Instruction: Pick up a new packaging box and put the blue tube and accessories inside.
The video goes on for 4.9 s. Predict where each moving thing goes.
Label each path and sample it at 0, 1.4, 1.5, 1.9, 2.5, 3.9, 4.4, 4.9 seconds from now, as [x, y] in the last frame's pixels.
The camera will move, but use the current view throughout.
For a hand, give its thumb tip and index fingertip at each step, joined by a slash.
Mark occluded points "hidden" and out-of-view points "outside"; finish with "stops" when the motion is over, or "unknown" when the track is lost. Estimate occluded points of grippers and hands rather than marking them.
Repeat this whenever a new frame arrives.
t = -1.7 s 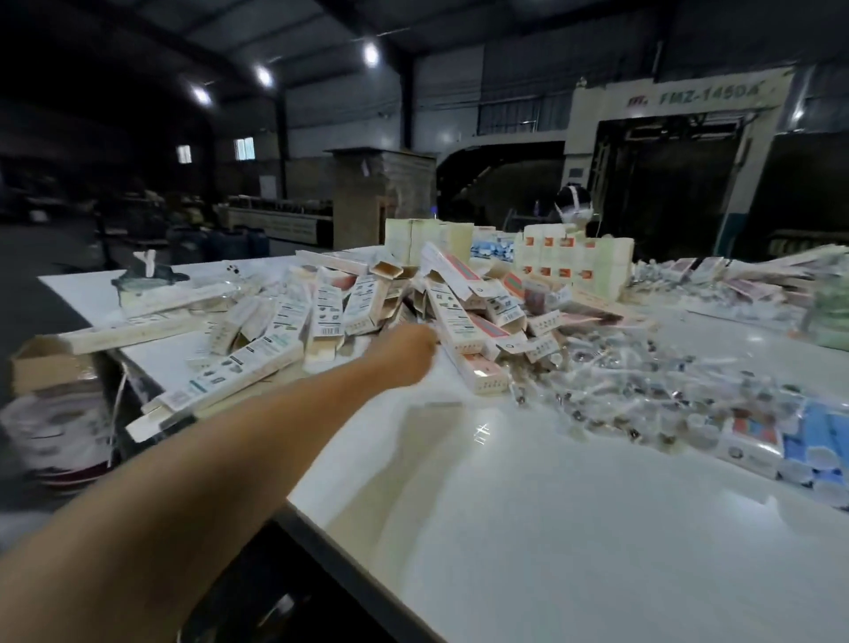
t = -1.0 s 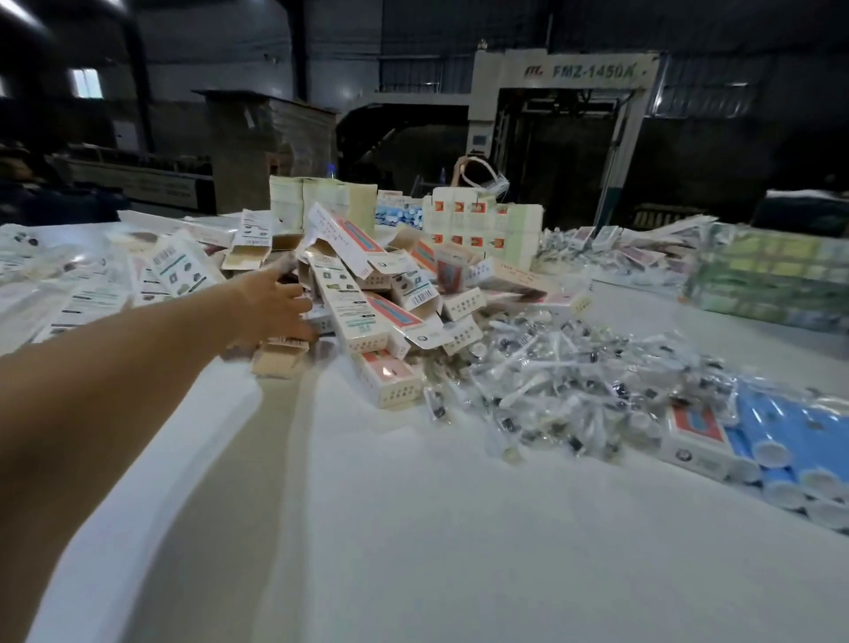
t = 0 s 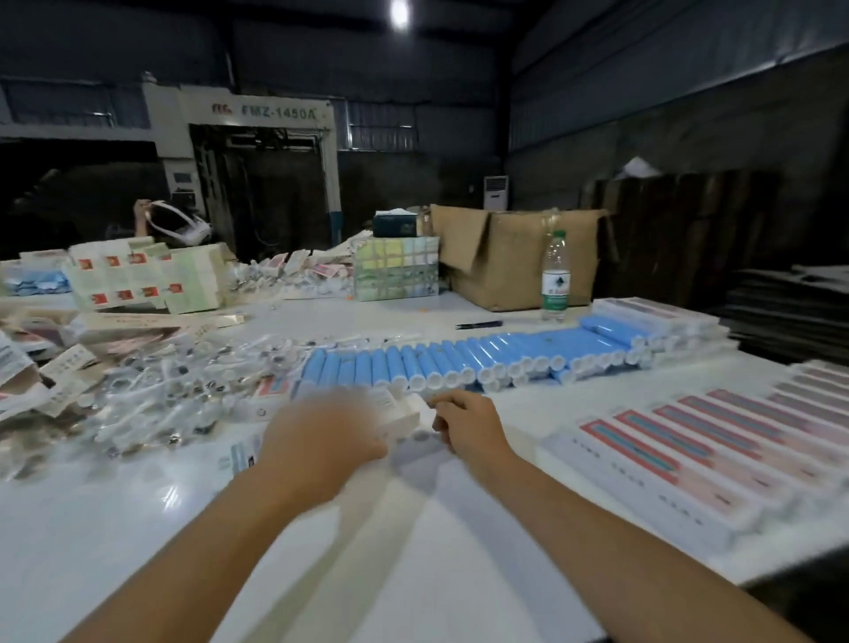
white printed packaging box: [338, 431] [376, 451] [371, 451] [350, 467] [339, 449] hidden hidden hidden
blue tube: [613, 330] [606, 319] [602, 321] [526, 291] [440, 384] hidden hidden hidden
left hand: [385, 429]/[364, 372] [421, 429]/[376, 445] [423, 430]/[376, 448] [421, 449]/[394, 397] [405, 427]/[372, 377] unknown
right hand: [441, 411]/[424, 409] [612, 328]/[623, 324] [608, 327]/[619, 326] [529, 311]/[539, 317] [459, 371]/[474, 360] unknown

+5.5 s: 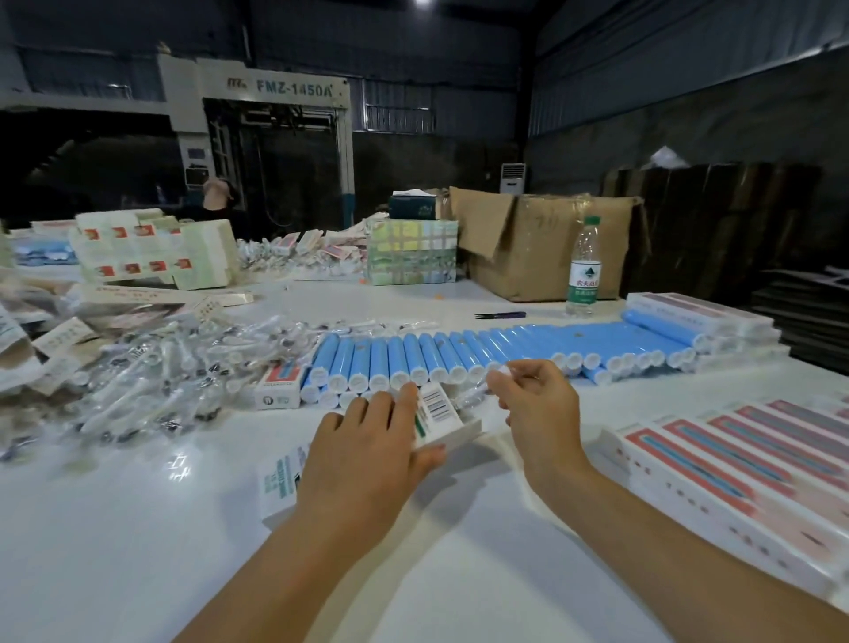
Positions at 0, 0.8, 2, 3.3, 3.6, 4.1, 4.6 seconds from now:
white printed packaging box: [365, 453] [357, 453] [360, 452] [366, 447] [364, 453] [359, 455] [350, 466]
left hand: [444, 445]/[414, 367] [439, 439]/[408, 368] [440, 441]/[406, 373] [440, 434]/[412, 365] [448, 444]/[417, 370] [444, 432]/[405, 361] [436, 439]/[396, 372]
right hand: [489, 372]/[506, 370] [442, 389]/[435, 371] [449, 413]/[432, 400] [453, 404]/[421, 404] [450, 407]/[434, 374] [449, 405]/[442, 391] [445, 417]/[440, 428]

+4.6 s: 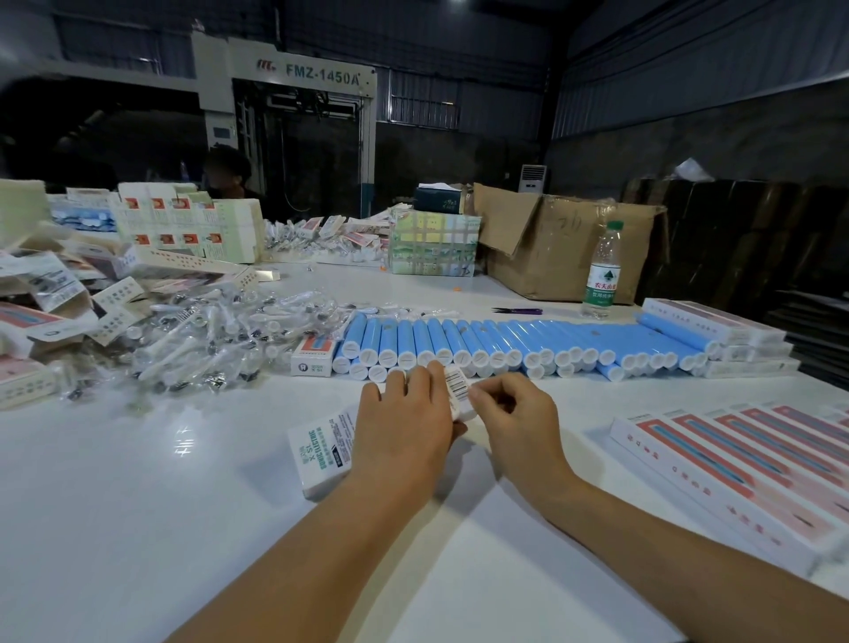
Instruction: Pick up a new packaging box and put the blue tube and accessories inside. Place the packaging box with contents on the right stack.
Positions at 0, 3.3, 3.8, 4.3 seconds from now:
white printed packaging box: [385, 427] hidden hidden [689, 500]

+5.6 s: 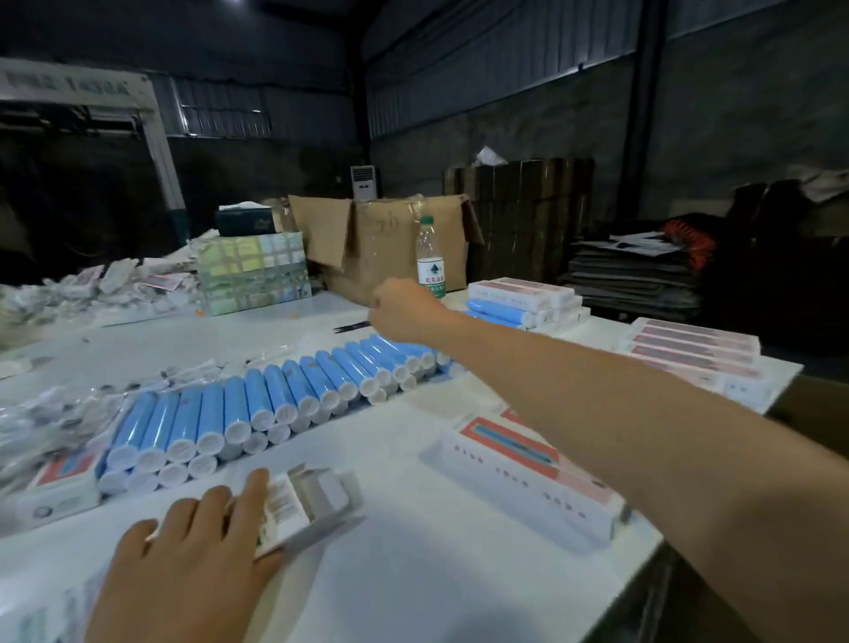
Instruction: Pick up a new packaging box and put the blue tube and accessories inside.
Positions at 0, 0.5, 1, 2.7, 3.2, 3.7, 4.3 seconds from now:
white printed packaging box: [186, 557] hidden hidden hidden hidden [155, 559] [162, 546]
accessory in clear wrapper: hidden hidden hidden hidden outside [102, 390] [311, 436]

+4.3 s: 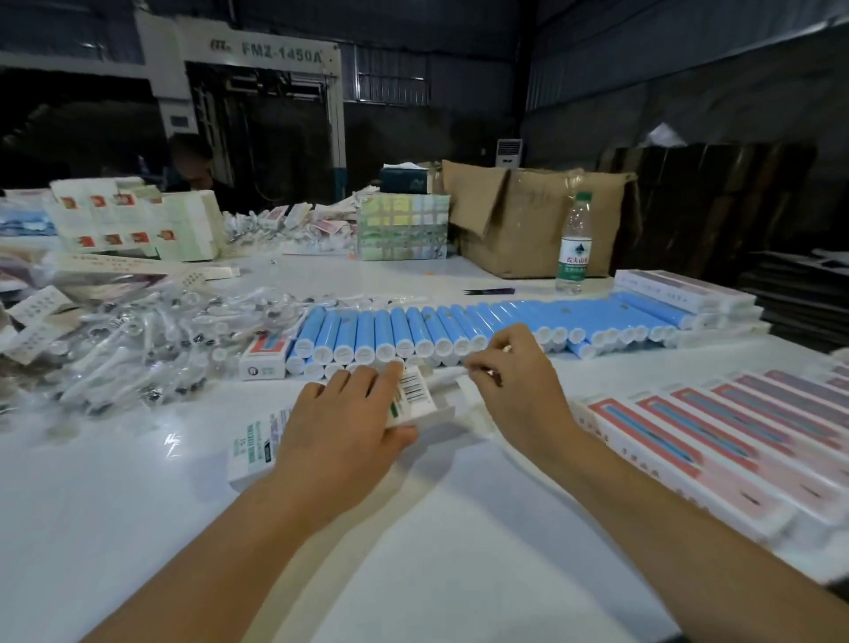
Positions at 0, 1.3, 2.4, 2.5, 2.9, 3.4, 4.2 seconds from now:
white printed packaging box: [334, 422] [345, 423] [362, 426] [365, 429] [362, 422] [362, 423] [347, 430]
left hand: [419, 410]/[401, 342] [429, 408]/[403, 343] [443, 410]/[417, 339] [443, 424]/[421, 348] [436, 404]/[416, 339] [444, 411]/[420, 338] [434, 406]/[400, 338]
right hand: [471, 364]/[464, 363] [435, 396]/[445, 347] [438, 389]/[429, 380] [446, 390]/[433, 394] [445, 373]/[414, 381] [453, 387]/[425, 381] [436, 394]/[439, 413]

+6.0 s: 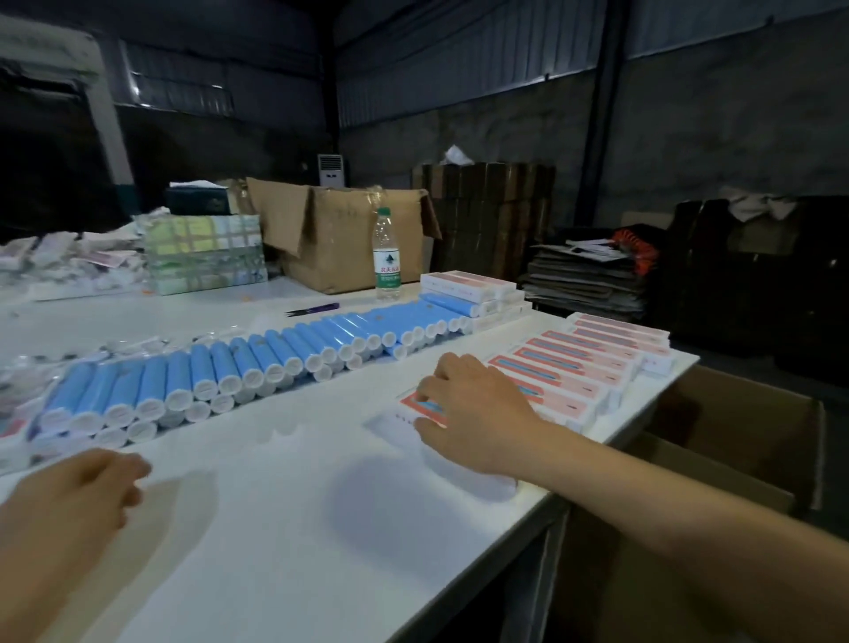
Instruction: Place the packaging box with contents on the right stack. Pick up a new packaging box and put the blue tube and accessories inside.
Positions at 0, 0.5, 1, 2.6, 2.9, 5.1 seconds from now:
white printed packaging box: [458, 431] [306, 457] [306, 457] [306, 457] [306, 457] hidden
white printed packaging box: hidden hidden hidden hidden outside [88, 514]
blue tube: [69, 394] [69, 394] [69, 394] [69, 394] [69, 394] [89, 369]
left hand: [137, 472]/[137, 491] [189, 480]/[188, 506] unknown
right hand: [410, 412]/[412, 389] [223, 457]/[226, 478] unknown

